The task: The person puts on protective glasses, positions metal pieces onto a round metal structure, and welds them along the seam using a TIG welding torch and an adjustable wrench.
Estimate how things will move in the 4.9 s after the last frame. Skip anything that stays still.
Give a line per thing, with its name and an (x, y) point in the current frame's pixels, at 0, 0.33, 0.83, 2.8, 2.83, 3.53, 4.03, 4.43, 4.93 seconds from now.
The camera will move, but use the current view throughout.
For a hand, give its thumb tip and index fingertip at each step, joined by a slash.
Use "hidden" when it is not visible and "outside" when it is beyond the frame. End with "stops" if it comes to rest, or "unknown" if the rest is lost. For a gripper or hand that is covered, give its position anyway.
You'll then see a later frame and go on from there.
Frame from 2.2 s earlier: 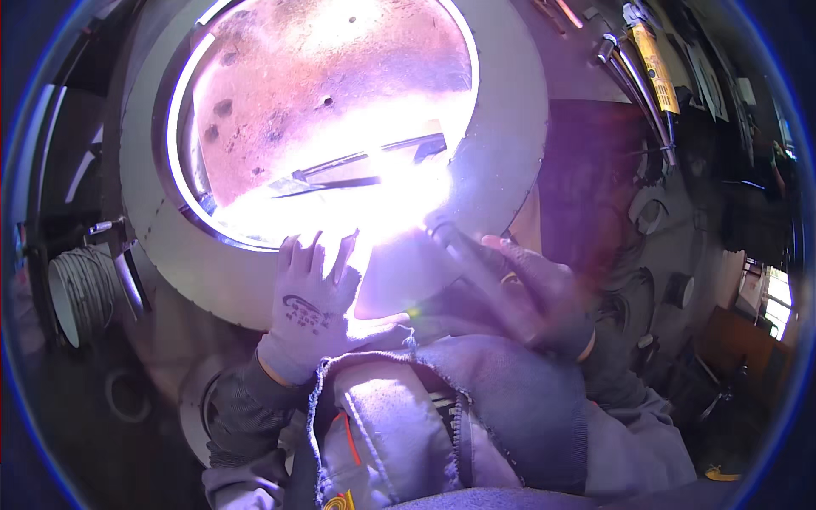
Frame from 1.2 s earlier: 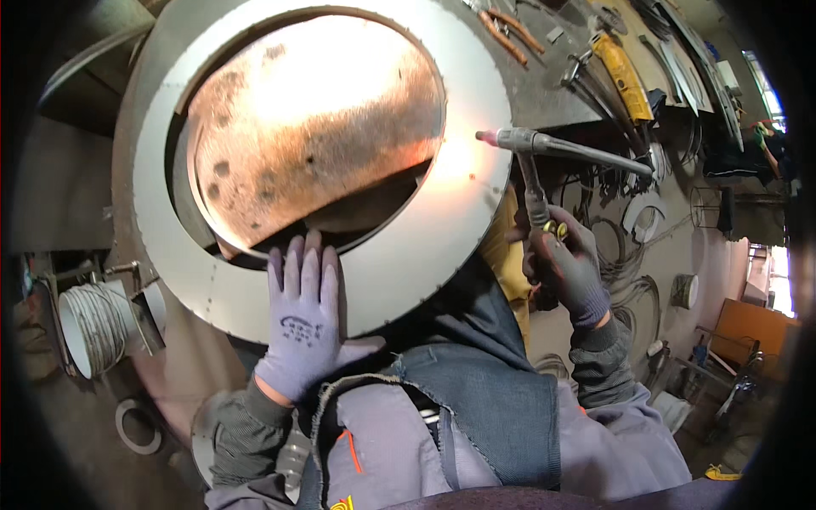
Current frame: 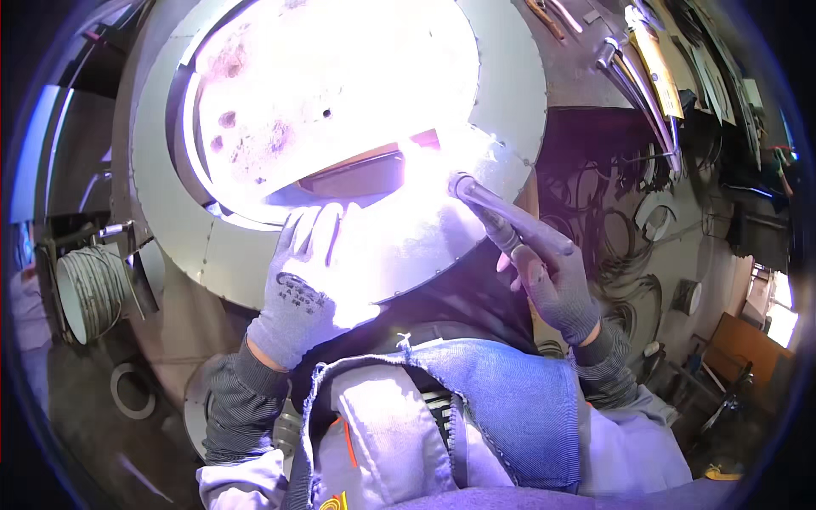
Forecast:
TIG welding torch: (500, 229) (490, 231) (511, 215) (513, 212) (513, 213) (497, 236) (472, 265) (478, 258) (458, 246)
large flat metal ring: (427, 249) (427, 249) (413, 244) (427, 254) (427, 254) (427, 254) (427, 254) (427, 254) (350, 293)
left hand: (373, 297)/(352, 210) (379, 301)/(360, 207) (382, 298)/(355, 202) (379, 312)/(359, 228) (378, 309)/(360, 231) (385, 308)/(366, 220) (398, 314)/(365, 224) (396, 309)/(362, 224) (282, 314)/(284, 219)
right hand: (524, 257)/(506, 217) (517, 266)/(502, 223) (511, 271)/(505, 228) (543, 245)/(522, 213) (542, 244)/(520, 214) (520, 276)/(510, 239) (495, 292)/(488, 250) (492, 297)/(487, 262) (475, 304)/(458, 285)

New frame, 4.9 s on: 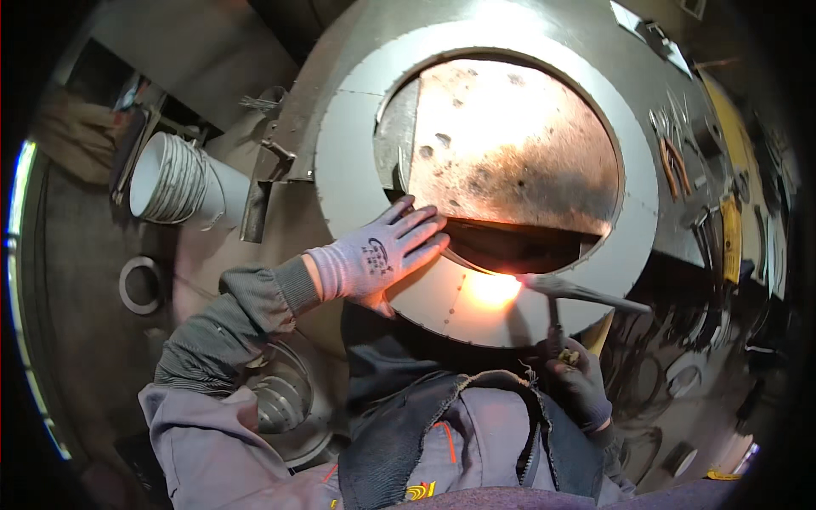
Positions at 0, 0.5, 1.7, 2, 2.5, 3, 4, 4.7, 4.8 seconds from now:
TIG welding torch: (555, 319) (663, 236) (598, 299) (590, 304) (576, 310) (607, 323) (621, 295) (605, 297) (604, 297)
large flat metal ring: (491, 312) (563, 281) (561, 290) stops
left hand: (388, 310)/(444, 237) (528, 333)/(523, 247) (481, 341)/(495, 263) (485, 342)/(503, 259) (488, 339)/(504, 265) (490, 341)/(511, 257) (476, 343)/(506, 267) stops
right hand: (549, 366)/(540, 349) (655, 276)/(641, 265) (612, 327)/(598, 312) (609, 334)/(605, 301) (595, 342)/(587, 307) (617, 357)/(602, 337) (647, 313)/(625, 301) (631, 323)/(614, 299) (629, 323)/(611, 301)

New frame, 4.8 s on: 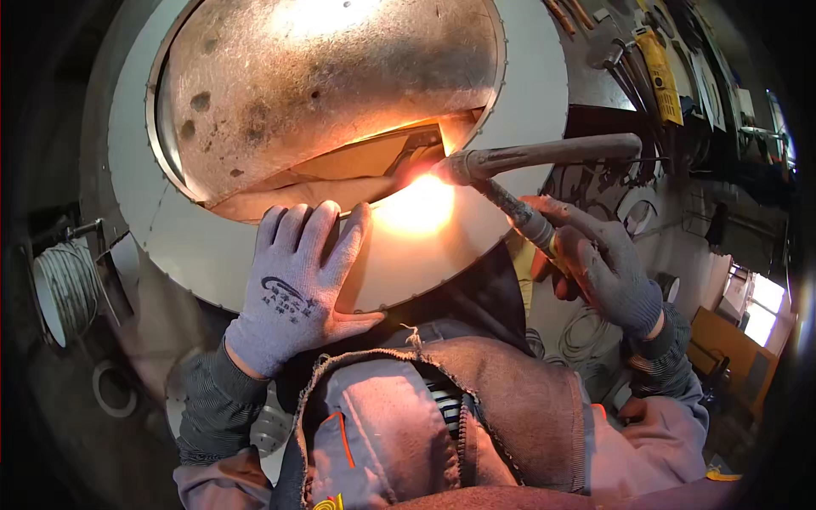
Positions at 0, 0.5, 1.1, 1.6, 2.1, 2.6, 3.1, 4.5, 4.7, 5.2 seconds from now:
TIG welding torch: (513, 204) (494, 220) (455, 235) (439, 239) (414, 250) (507, 191) (584, 110) (554, 38) stops
large flat metal ring: (427, 249) (427, 249) (427, 249) (427, 249) (427, 249) (381, 245) (454, 223) (432, 241) stops
adjustable wrench: hidden hidden hidden hidden hidden hidden hidden hidden outside (342, 140)
left hand: (372, 315)/(358, 210) (371, 319)/(355, 208) (330, 315)/(303, 212) (323, 319)/(306, 219) (315, 297)/(307, 217) (258, 311)/(251, 202) (368, 286)/(364, 214) (295, 188)/(277, 106) (274, 11)/outside (308, 165)/(304, 145)
right hand: (563, 237)/(526, 203) (550, 258)/(512, 220) (518, 261)/(485, 226) (507, 268)/(474, 230) (478, 298)/(463, 248) (520, 261)/(496, 248) (571, 152)/(551, 152) outside outside (543, 112)/(514, 70)

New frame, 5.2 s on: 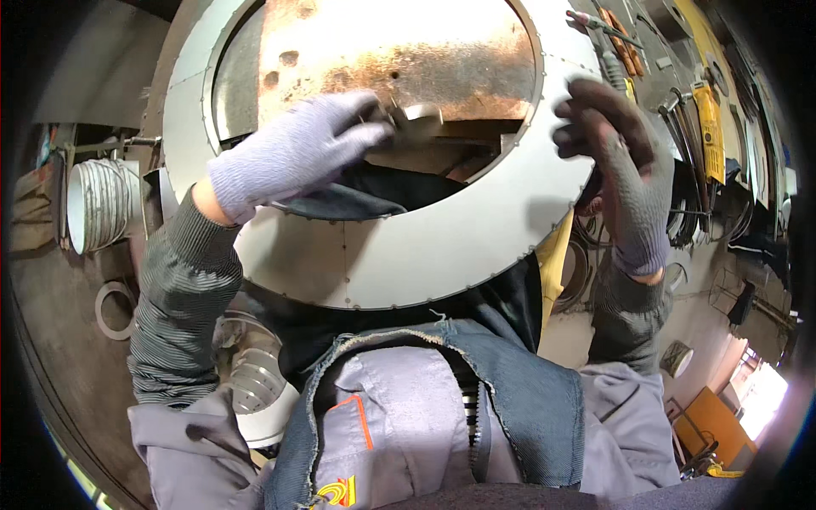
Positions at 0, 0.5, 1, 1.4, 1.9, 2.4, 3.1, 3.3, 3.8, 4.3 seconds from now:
TIG welding torch: (609, 61) (609, 61) (609, 61) (609, 61) (609, 61) (609, 61) (609, 61) (622, 88) (581, 204) (542, 228)
large flat metal ring: (465, 245) (477, 257) (477, 256) (476, 252) (476, 249) (483, 244) (494, 224) stops
adjustable wrench: (411, 120) (429, 188) (429, 191) (434, 188) (439, 189) (442, 187) (433, 206) (432, 209) (434, 212) (436, 205)
left hand: (376, 132)/(375, 117) (415, 189)/(394, 199) (411, 192)/(397, 201) (420, 187)/(409, 195) (425, 187)/(404, 203) (425, 185)/(405, 198) (421, 228)/(421, 240) (426, 228)/(433, 236) (426, 233)/(433, 240) (435, 225)/(444, 228)
right hand: (589, 125)/(570, 88) (573, 161)/(566, 139) (576, 158)/(568, 139) (577, 157)/(570, 138) (575, 160)/(569, 141) (580, 160)/(574, 138) (614, 115)/(640, 86) (620, 125)/(641, 95) (627, 273)/(589, 255) (577, 301)/(560, 272)

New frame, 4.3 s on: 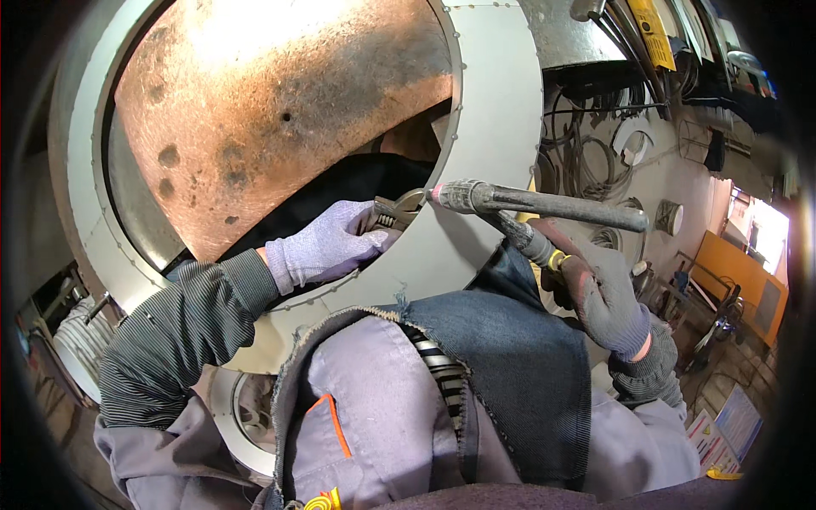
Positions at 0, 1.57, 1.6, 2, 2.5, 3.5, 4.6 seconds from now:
TIG welding torch: (513, 227) (530, 210) (528, 212) (614, 101) outside outside outside
adjustable wrench: (393, 215) (383, 224) (382, 224) (334, 220) outside hidden hidden
short metal strip: outside outside outside outside outside outside (403, 229)
left hand: (401, 240)/(410, 231) (387, 258)/(399, 243) (384, 263)/(397, 245) (308, 247)/(314, 234) unknown
right hand: (565, 269)/(539, 235) (581, 248)/(546, 209) (579, 254)/(547, 211) (647, 146)/(596, 121) outside (597, 17)/outside (449, 178)/(414, 177)

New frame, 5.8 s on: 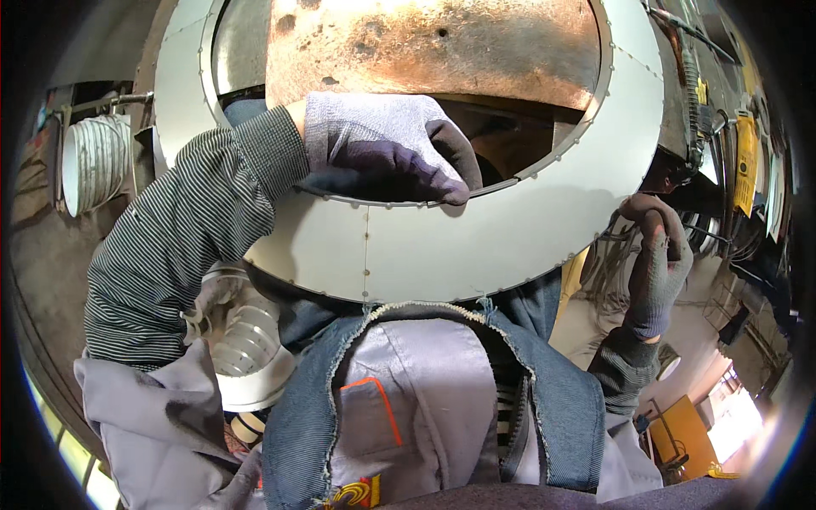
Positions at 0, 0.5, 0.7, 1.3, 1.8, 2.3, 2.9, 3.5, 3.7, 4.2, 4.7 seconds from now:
TIG welding torch: (690, 70) (690, 70) (690, 70) (676, 59) (680, 68) (699, 136) (659, 135) (628, 151) (649, 148) (593, 78) (540, 88)
short metal strip: (474, 193) (462, 193) (466, 195) (469, 226) (468, 215) (470, 215) (475, 215) (474, 197) (467, 143) (505, 154) (501, 196)
left hand: (461, 211)/(464, 198) (454, 205)/(463, 195) (459, 205)/(469, 193) (448, 234)/(456, 221) (459, 219)/(456, 219) (453, 220)/(453, 222) (460, 218)/(460, 221) (461, 194)/(449, 204) (457, 144)/(454, 156) (525, 190)/(516, 161) (465, 204)/(472, 190)
right hand: (651, 219)/(638, 202) (706, 146)/(715, 123) (695, 112)/(713, 94) (690, 119)/(715, 109) (687, 113)/(704, 103) (711, 230)/(691, 202) (701, 238)/(645, 214) (686, 243)/(630, 226) (673, 247)/(633, 212) (555, 212)/(552, 160) (532, 207)/(543, 129)

